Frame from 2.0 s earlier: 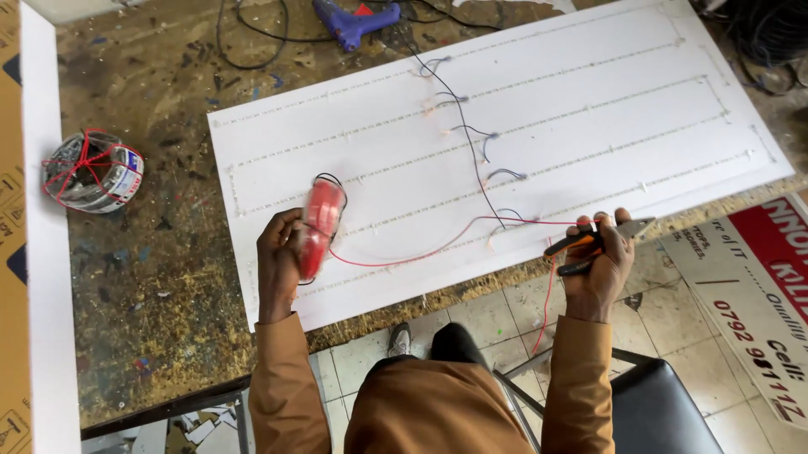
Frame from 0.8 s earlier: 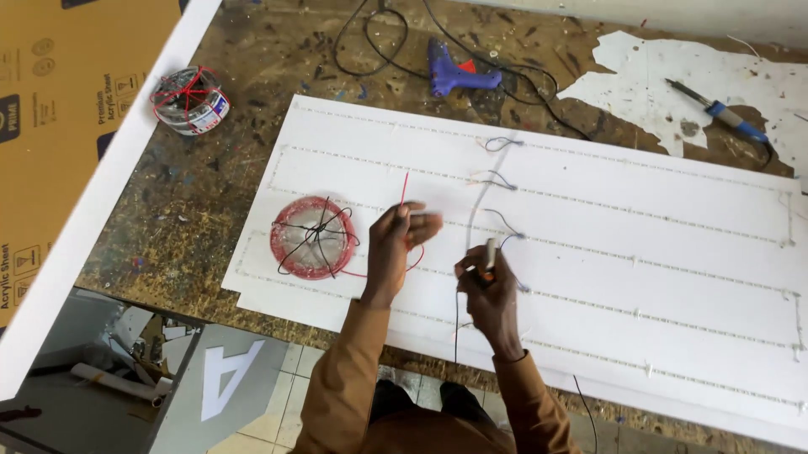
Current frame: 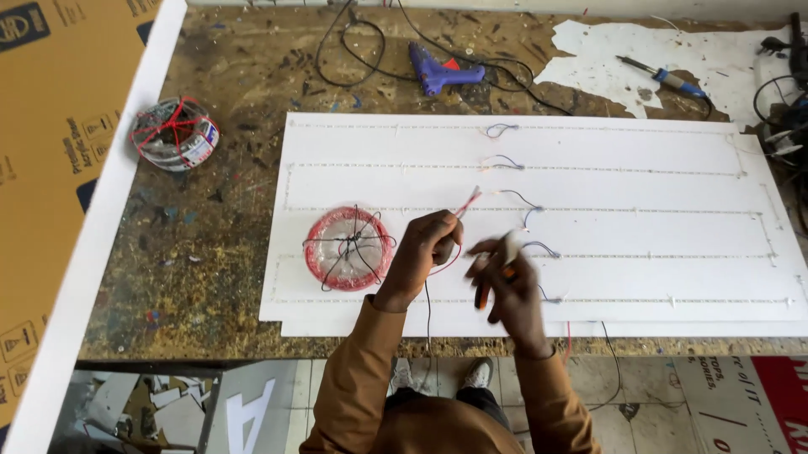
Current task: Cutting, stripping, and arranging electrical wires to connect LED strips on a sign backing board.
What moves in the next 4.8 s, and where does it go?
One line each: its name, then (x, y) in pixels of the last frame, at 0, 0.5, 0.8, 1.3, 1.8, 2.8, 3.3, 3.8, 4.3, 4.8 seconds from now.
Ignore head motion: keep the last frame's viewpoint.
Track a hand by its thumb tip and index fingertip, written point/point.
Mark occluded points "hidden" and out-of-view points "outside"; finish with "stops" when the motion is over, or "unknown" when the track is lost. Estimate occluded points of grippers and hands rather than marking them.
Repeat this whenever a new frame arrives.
orange and black pliers: (500, 265) (581, 264) (593, 259) (653, 216) (534, 250) (425, 300) (354, 336) (346, 346) (331, 349) (332, 313)
length of black wire: (427, 290) (532, 261) (543, 258) (525, 223) (372, 156) (71, 261) (144, 276) (52, 341) (88, 302) (57, 334)
length of red wire: (454, 256) (535, 259) (546, 260) (528, 227) (373, 152) (94, 251) (120, 272) (69, 321) (107, 283) (81, 309)
left hand: (453, 216)/(464, 239) (524, 260)/(524, 288) (536, 266)/(535, 288) (447, 257)/(451, 260) (379, 208)/(388, 231) (254, 284)/(267, 281) (245, 313)/(265, 309) (228, 348)/(246, 344) (238, 343)/(261, 341) (249, 352)/(271, 353)
right hand: (477, 257)/(473, 251) (553, 253)/(559, 246) (572, 243)/(578, 237) (647, 200)/(668, 206) (546, 227)/(531, 219) (418, 274)/(401, 261) (337, 352)/(331, 328) (351, 365)/(328, 345) (332, 369)/(319, 356) (338, 335)/(317, 311)

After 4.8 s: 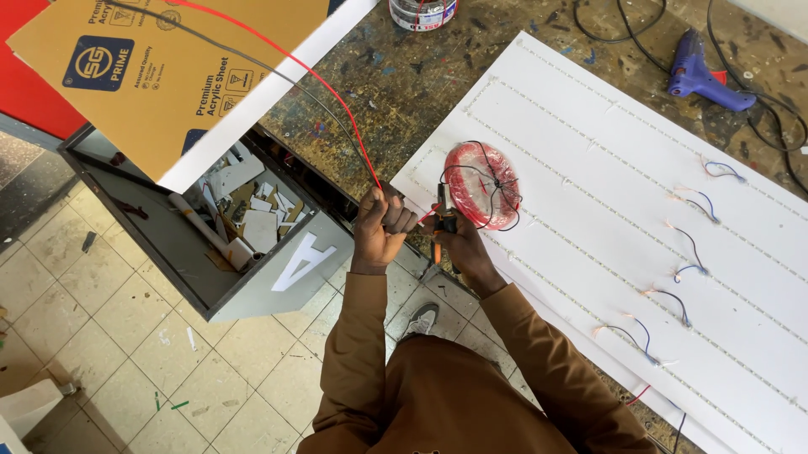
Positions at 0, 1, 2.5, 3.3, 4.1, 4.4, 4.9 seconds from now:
red wire spool: (481, 185) (481, 185) (482, 202) (429, 57) (393, 52) stops
orange and black pliers: (442, 219) (464, 222) (477, 231) (458, 102) (544, 256) (648, 331) (781, 436)
length of black wire: (284, 78) (325, 92) (402, 87) (296, 19) (498, 108) (572, 135) (714, 210)
length of red wire: (309, 71) (319, 79) (405, 68) (325, 21) (501, 71) (582, 117) (733, 195)
left hand: (380, 193)/(395, 205) (376, 166)/(395, 175) (397, 153)/(413, 167) (350, 150)/(370, 162) (515, 167)/(526, 177) (581, 205)/(590, 212) (706, 287)/(714, 293)
right hand: (434, 240)/(431, 209) (453, 222)/(447, 218) (467, 250)/(473, 227) (443, 107)/(450, 73) (526, 251)/(520, 245) (622, 324)/(622, 304) (766, 419)/(761, 393)

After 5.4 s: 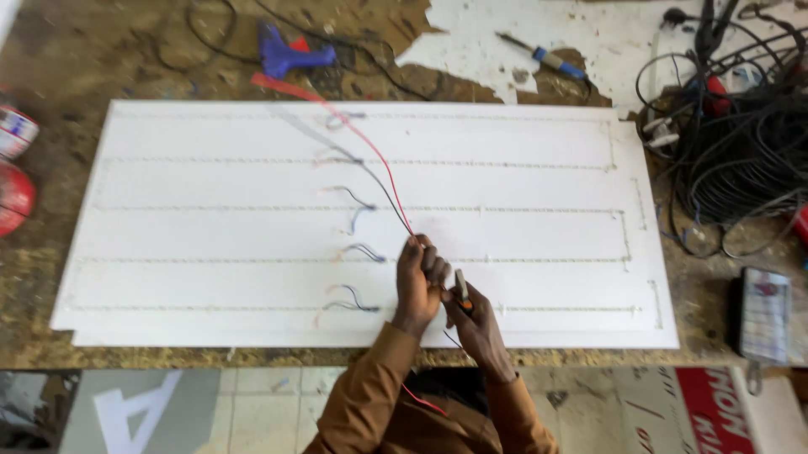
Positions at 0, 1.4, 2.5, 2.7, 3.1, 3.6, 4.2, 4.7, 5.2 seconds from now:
orange and black pliers: (463, 296) (532, 331) outside outside (372, 383) (490, 282) (563, 245) (508, 266) (544, 263)
length of black wire: (372, 180) (427, 333) outside outside (209, 434) (379, 214) (377, 153) (383, 180) (435, 204)
length of red wire: (383, 161) (422, 339) outside outside (228, 441) (376, 250) (491, 170) (368, 227) (477, 174)
left hand: (413, 237)/(427, 244) (337, 341)/(335, 357) outside outside (318, 415)/(334, 384) (455, 285)/(460, 267) (444, 205)/(457, 230) (481, 273)/(489, 259) (527, 283)/(559, 261)
right hand: (445, 293)/(442, 303) (503, 334)/(514, 335) outside outside (367, 391)/(333, 389) (468, 291)/(468, 287) (542, 236)/(535, 239) (485, 267)/(478, 275) (525, 255)/(530, 260)

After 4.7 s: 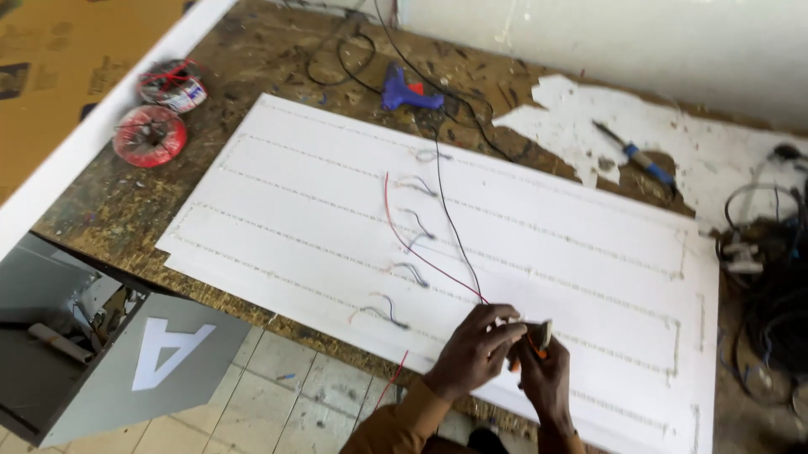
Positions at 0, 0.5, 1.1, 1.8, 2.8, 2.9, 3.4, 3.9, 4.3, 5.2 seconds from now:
orange and black pliers: (540, 343) (577, 353) (567, 340) (528, 331) (503, 318) (503, 321) (484, 296) (487, 294) (495, 303) (519, 314)
length of black wire: (451, 224) (480, 252) (487, 221) stops
length of red wire: (423, 260) (536, 247) (570, 238) (637, 289) (616, 354) (614, 354) (601, 334) (591, 339) (564, 315) (497, 293)
left hand: (512, 338)/(524, 327) (554, 363)/(591, 351) (522, 299)/(530, 288) (523, 300)/(538, 296) (498, 306)/(514, 296) (495, 305)/(510, 297) (470, 283)/(486, 286) (467, 275)/(480, 277) (432, 264)/(441, 257) (478, 289)/(474, 270)
right hand: (517, 335)/(509, 341) (560, 338)/(564, 345) (544, 340)/(553, 317) (517, 352)/(503, 326) (489, 320)/(480, 295) (486, 329)/(467, 307) (475, 318)/(471, 309) (473, 319)/(465, 293) (493, 318)/(493, 311) (520, 304)/(500, 293)

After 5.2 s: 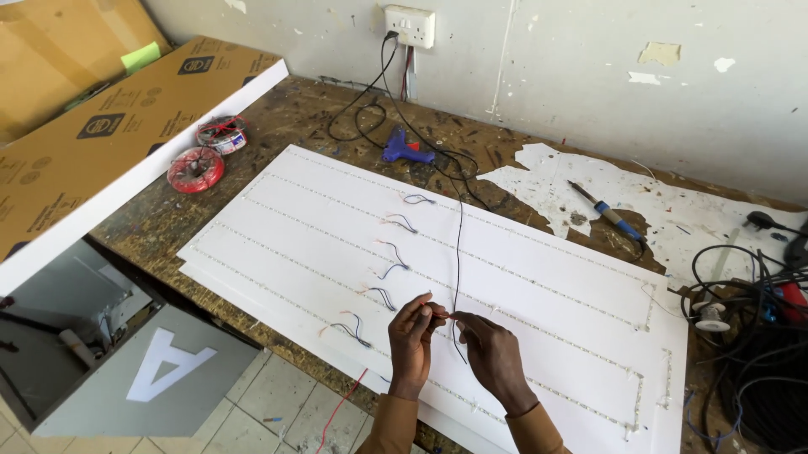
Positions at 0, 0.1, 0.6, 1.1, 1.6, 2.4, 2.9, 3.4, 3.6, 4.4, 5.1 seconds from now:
orange and black pliers: (476, 346) (480, 348) (493, 357) stops
length of red wire: (448, 315) (447, 321) (435, 329) (411, 330) (390, 335) (433, 371) (379, 343) (297, 301) (381, 176) (327, 235) (317, 224)
left hand: (429, 308)/(430, 294) (428, 310)/(428, 301) (403, 304)/(422, 303) (394, 316)/(406, 311) (386, 312)/(387, 308) (418, 346)/(424, 336) (332, 304)/(340, 297) (342, 206)/(353, 211) (362, 182)/(370, 183) (395, 189)/(397, 186) (396, 187)/(400, 184)
right hand: (468, 327)/(451, 315) (468, 337)/(448, 323) (443, 332)/(435, 333) (411, 330)/(402, 329) (393, 338)/(383, 341) (448, 391)/(434, 382) (413, 374)/(405, 367) (367, 295)/(363, 290) (368, 282)/(367, 279) (417, 198)/(415, 194) (408, 201)/(409, 201)

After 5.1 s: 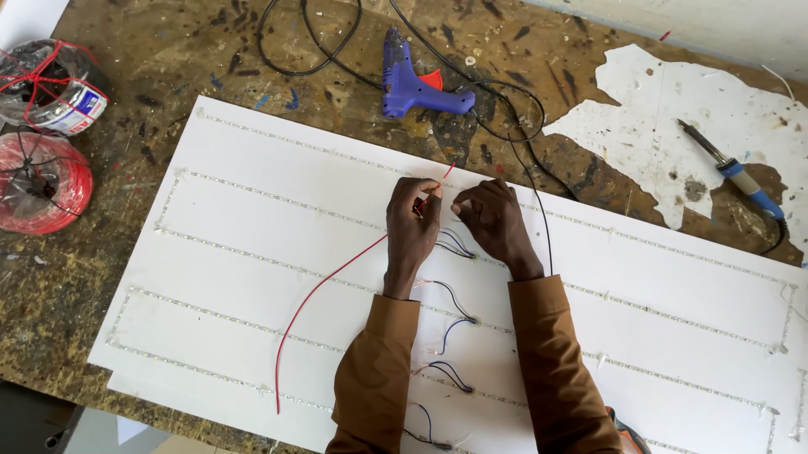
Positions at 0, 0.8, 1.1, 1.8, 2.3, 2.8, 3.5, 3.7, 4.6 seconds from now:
length of red wire: (322, 282) (322, 278) (333, 274) (335, 271) (335, 272) (337, 264) (338, 249) stops
left hand: (435, 190)/(440, 183) (435, 190)/(440, 187) (454, 194)/(461, 189) (466, 196)/(465, 191) (473, 194)/(463, 188) (476, 197)/(472, 195) (468, 194)/(475, 192) (473, 196)/(479, 192) (470, 192)/(471, 193)
right hand: (453, 206)/(454, 204) (462, 201)/(459, 195) (461, 188)/(457, 184) (463, 183)/(467, 180) (468, 180)/(471, 182) (474, 180)/(471, 181) (479, 181)/(475, 178) (481, 182)/(478, 177) (477, 190)/(475, 190)

